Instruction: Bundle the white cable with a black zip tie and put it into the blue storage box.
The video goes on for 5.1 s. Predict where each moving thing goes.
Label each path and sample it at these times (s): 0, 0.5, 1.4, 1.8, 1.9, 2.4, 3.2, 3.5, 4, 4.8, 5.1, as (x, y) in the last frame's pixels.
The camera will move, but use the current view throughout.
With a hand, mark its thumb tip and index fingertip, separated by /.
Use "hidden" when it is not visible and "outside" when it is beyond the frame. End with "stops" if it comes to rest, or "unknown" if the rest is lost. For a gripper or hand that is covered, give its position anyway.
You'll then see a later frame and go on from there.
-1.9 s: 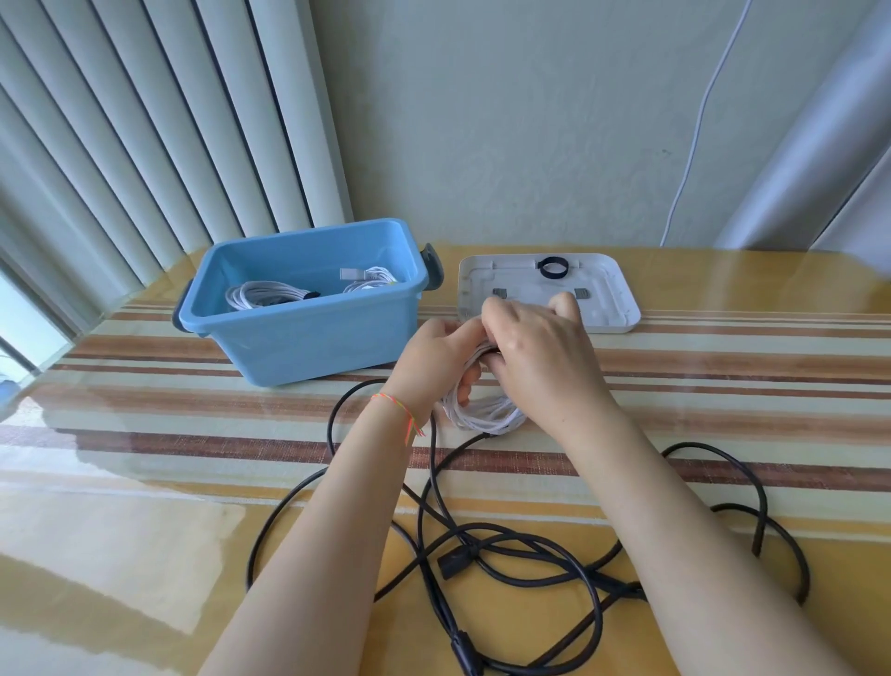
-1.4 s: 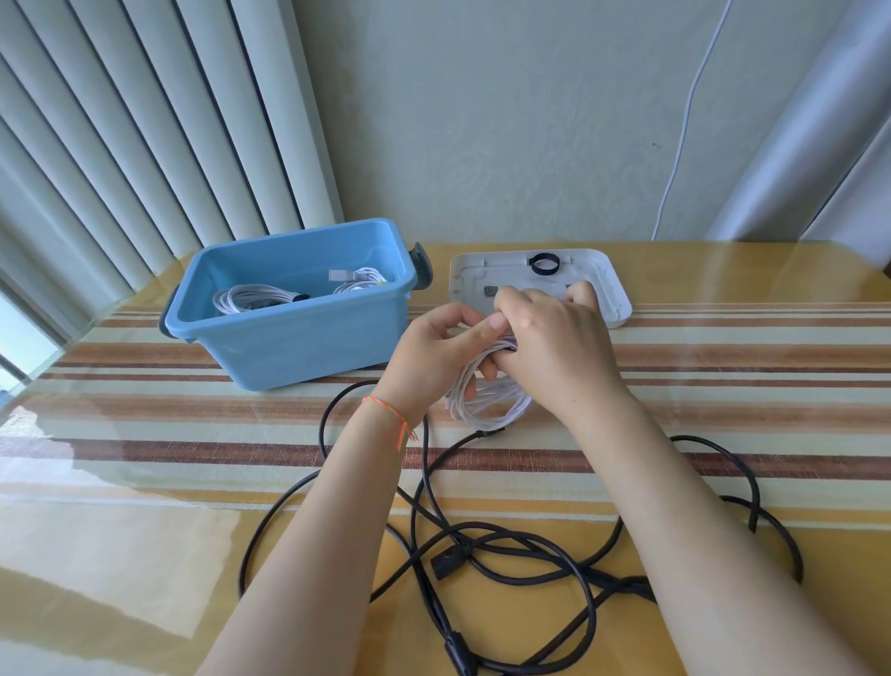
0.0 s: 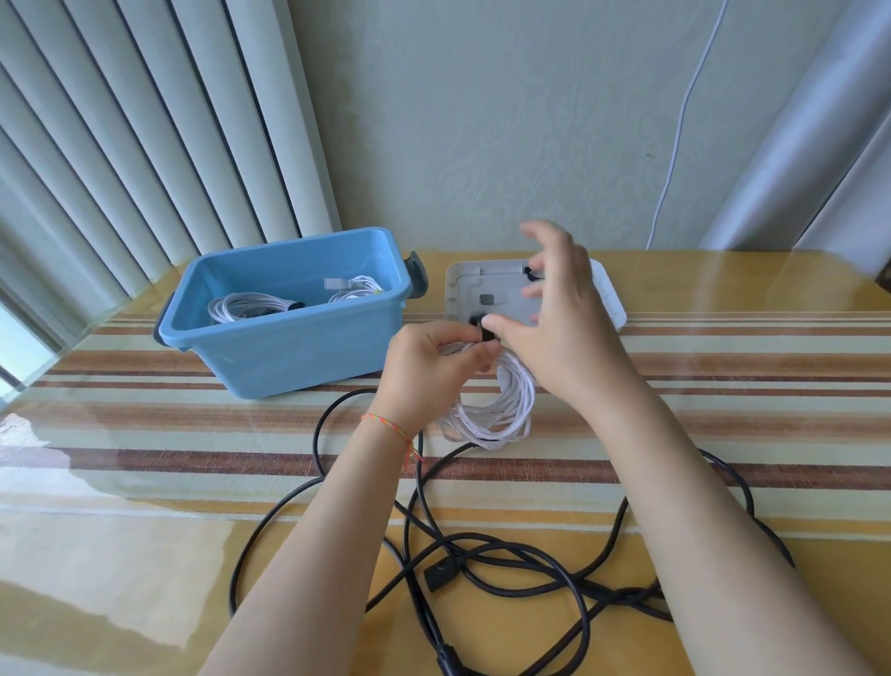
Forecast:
coiled white cable with black tie: (490, 399) (487, 395) (491, 406) (498, 399) (495, 396) (500, 394) (479, 386) (486, 388) (482, 401) (471, 397) (391, 252)
left hand: (494, 344)/(493, 346) (470, 328)/(485, 345) (500, 346)/(484, 351) (503, 364)/(484, 342) (499, 364)/(482, 339) (498, 359)/(496, 338) (467, 346)/(475, 342) (473, 334)/(487, 337) (477, 345)/(479, 357) (463, 297)/(458, 306) (315, 256)/(335, 279)
right hand: (484, 322)/(514, 266) (476, 318)/(489, 321) (481, 328)/(490, 324) (488, 326)/(496, 313) (486, 322)/(492, 326) (488, 318)/(484, 353) (478, 355)/(477, 344) (483, 334)/(484, 329) (489, 335)/(488, 329) (465, 333)/(470, 323) (429, 230)/(439, 250)

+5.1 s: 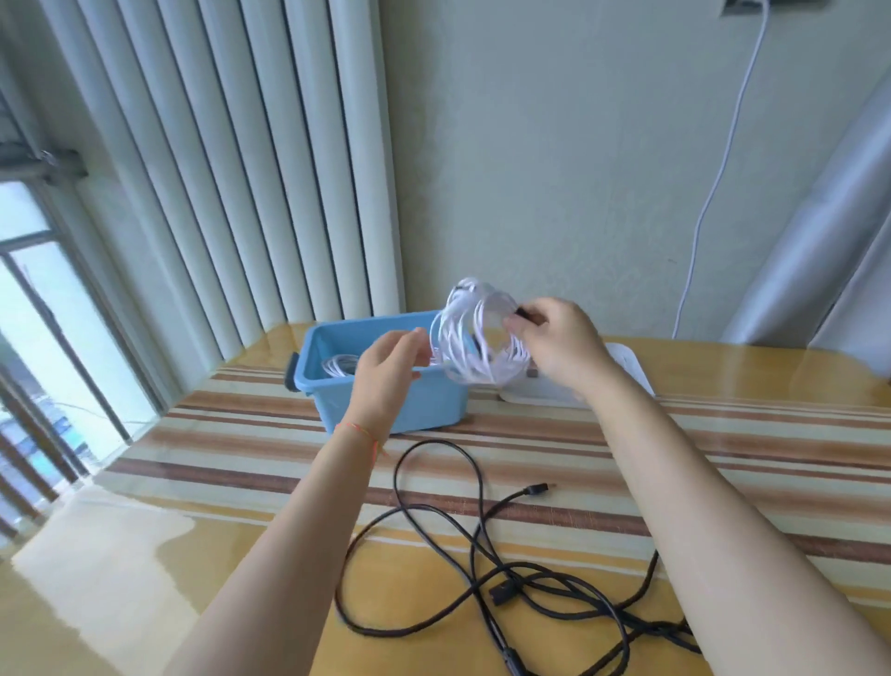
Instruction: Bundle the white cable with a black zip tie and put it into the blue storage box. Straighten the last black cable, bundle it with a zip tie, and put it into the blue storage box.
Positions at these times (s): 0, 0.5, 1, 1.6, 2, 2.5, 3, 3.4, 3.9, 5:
coiled white cable with black tie: (479, 334) (378, 320) (401, 357) (387, 362) stops
long black cable: (518, 578) (518, 578) (518, 578) (518, 578) (518, 578) (536, 553) (543, 559) (528, 540) (591, 586) (542, 576)
left hand: (422, 333)/(432, 350) (354, 302)/(354, 284) (404, 371)/(396, 365) (455, 390)/(456, 402) (490, 534)/(491, 526) (482, 562)/(483, 512) (494, 559)/(491, 552) (449, 538)/(460, 516) (494, 395)/(475, 447) (525, 467)/(468, 498)
right hand: (503, 320)/(509, 334) (396, 325)/(399, 331) (409, 353)/(423, 360) (496, 377)/(499, 390) (514, 539)/(516, 513) (549, 515)/(543, 500) (493, 650)/(529, 626) (548, 499)/(527, 513) (584, 370)/(590, 376) (554, 485)/(567, 495)

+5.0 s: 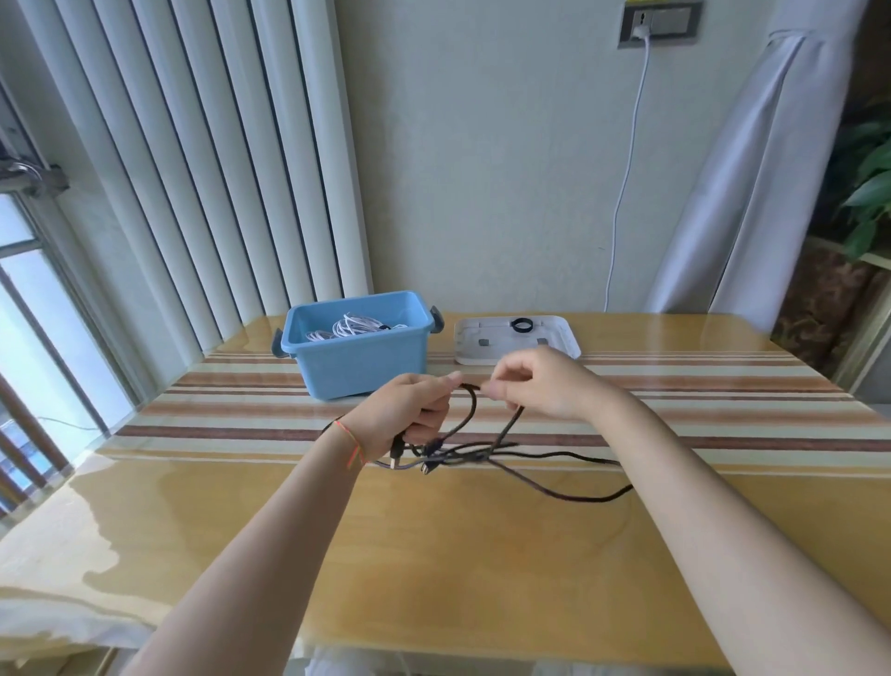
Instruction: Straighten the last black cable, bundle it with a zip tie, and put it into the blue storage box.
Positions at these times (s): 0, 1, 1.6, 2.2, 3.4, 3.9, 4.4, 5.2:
long black cable: (473, 446) (493, 444) (481, 426) (485, 461) (499, 434) (459, 440) (443, 425) (458, 428)
left hand: (459, 375)/(419, 396) (443, 355)/(412, 382) (386, 356)/(372, 384) (464, 391)/(471, 414) (394, 365)/(378, 401) (418, 372)/(394, 410) (386, 360)/(376, 387) (431, 396)/(398, 408)
right hand: (480, 385)/(491, 393) (481, 365)/(486, 394) (516, 406)/(524, 403) (469, 432)/(476, 449) (559, 478)/(568, 484) (495, 378)/(512, 397) (514, 432)/(520, 441) (484, 450)/(519, 445)

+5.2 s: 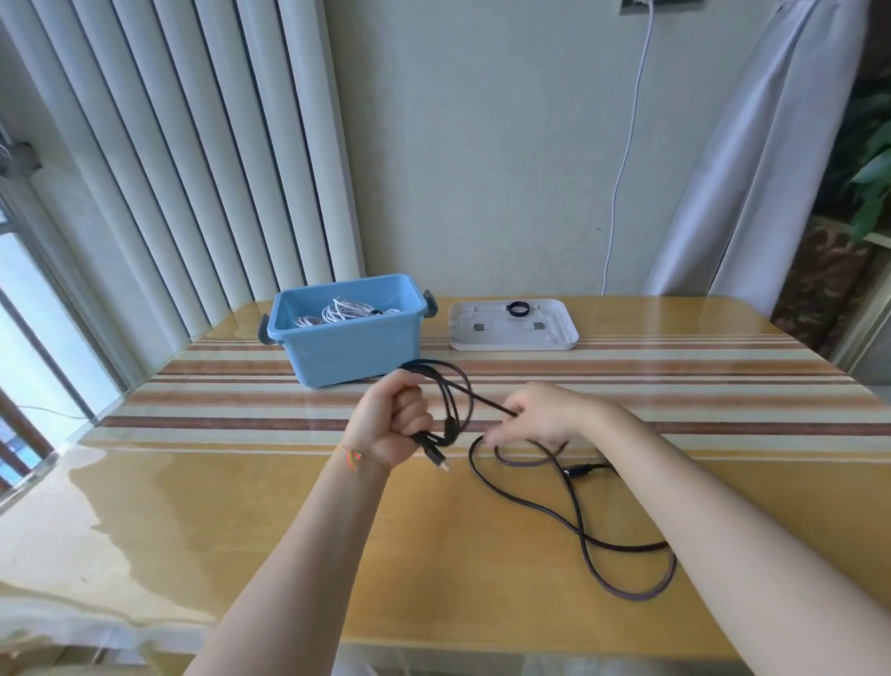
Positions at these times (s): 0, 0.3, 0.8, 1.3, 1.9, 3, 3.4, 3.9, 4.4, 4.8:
long black cable: (452, 415) (403, 398) (465, 443) (426, 431) (386, 404) (473, 455) (400, 418) (465, 420) (464, 419) (464, 434)
left hand: (423, 384)/(389, 397) (371, 383)/(347, 402) (444, 375)/(421, 415) (400, 385)/(383, 405) (332, 394)/(328, 418) (480, 385)/(430, 409) (360, 376)/(342, 410) (440, 354)/(410, 387) (423, 363)/(427, 400) (441, 391)/(437, 414)
right hand: (479, 439)/(515, 434) (602, 448)/(622, 435) (503, 382)/(479, 351) (530, 413)/(528, 412) (530, 406)/(530, 404) (470, 406)/(485, 407) (548, 353)/(553, 370) (464, 365)/(465, 361) (468, 370)/(472, 398) (498, 379)/(492, 393)

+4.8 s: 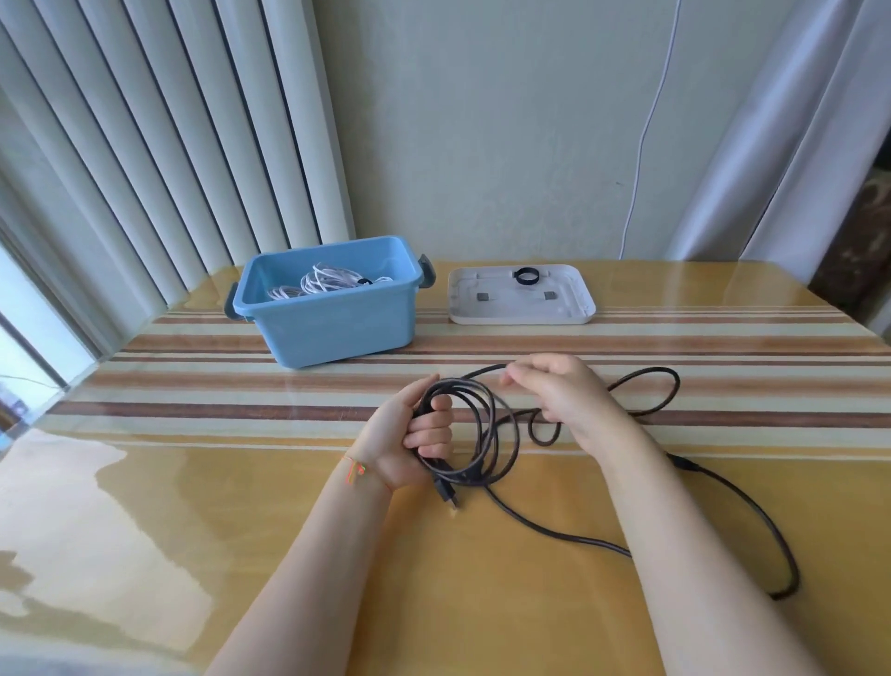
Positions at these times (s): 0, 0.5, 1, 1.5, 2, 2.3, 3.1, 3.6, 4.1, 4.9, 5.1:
long black cable: (466, 429) (462, 430) (430, 416) (388, 388) (475, 424) (475, 423) (443, 407) (410, 386) (391, 382) (466, 423) (431, 411)
left hand: (440, 378)/(434, 407) (435, 370)/(433, 410) (378, 373)/(377, 398) (333, 358)/(361, 391) (486, 340)/(494, 385) (510, 375)/(479, 406) (453, 368)/(427, 390) (371, 334)/(355, 375) (344, 341)/(353, 369) (454, 384)/(418, 396) (403, 379)/(377, 393)
right hand: (508, 364)/(499, 381) (469, 384)/(477, 378) (516, 390)/(555, 401) (528, 384)/(538, 385) (470, 407)/(474, 425) (497, 441)/(531, 411) (463, 357)/(470, 323) (538, 372)/(555, 377) (574, 403)/(582, 403) (517, 425)/(567, 439) (631, 441)/(655, 445)

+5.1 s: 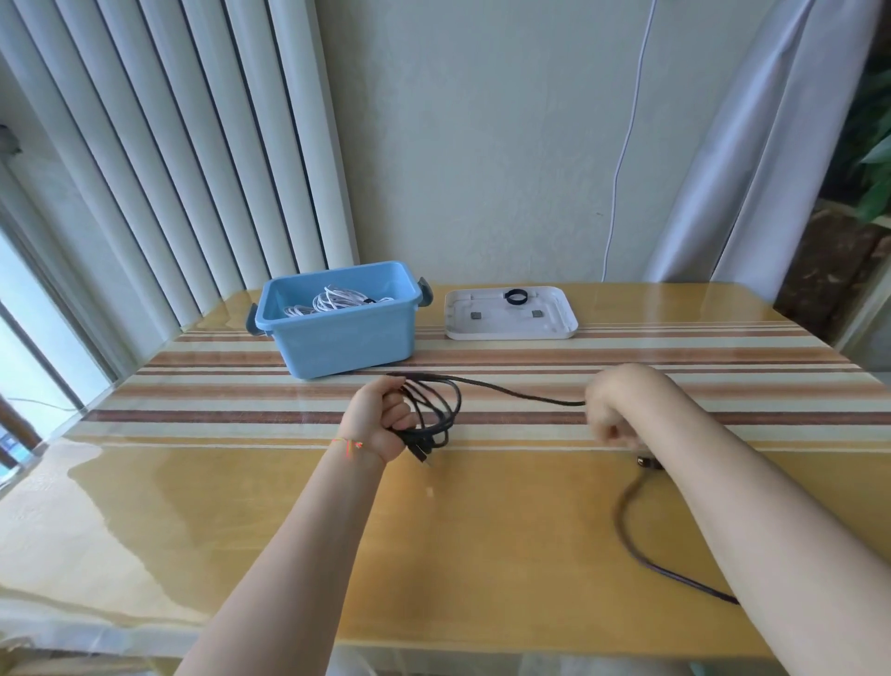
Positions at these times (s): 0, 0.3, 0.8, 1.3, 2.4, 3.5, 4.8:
long black cable: (429, 410) (454, 421) (468, 431) (417, 405) (496, 444) (453, 398) (460, 368)
left hand: (405, 384)/(382, 394) (447, 381)/(423, 387) (460, 368)/(443, 394) (374, 382)/(365, 403) (495, 365)/(483, 408) (453, 348)/(454, 368) (474, 353)/(469, 379)
right hand: (604, 434)/(624, 437) (514, 388)/(513, 349) (480, 377)/(460, 376) (515, 398)/(531, 412) (473, 368)/(512, 375) (493, 441)/(499, 442) (465, 418)/(480, 432)

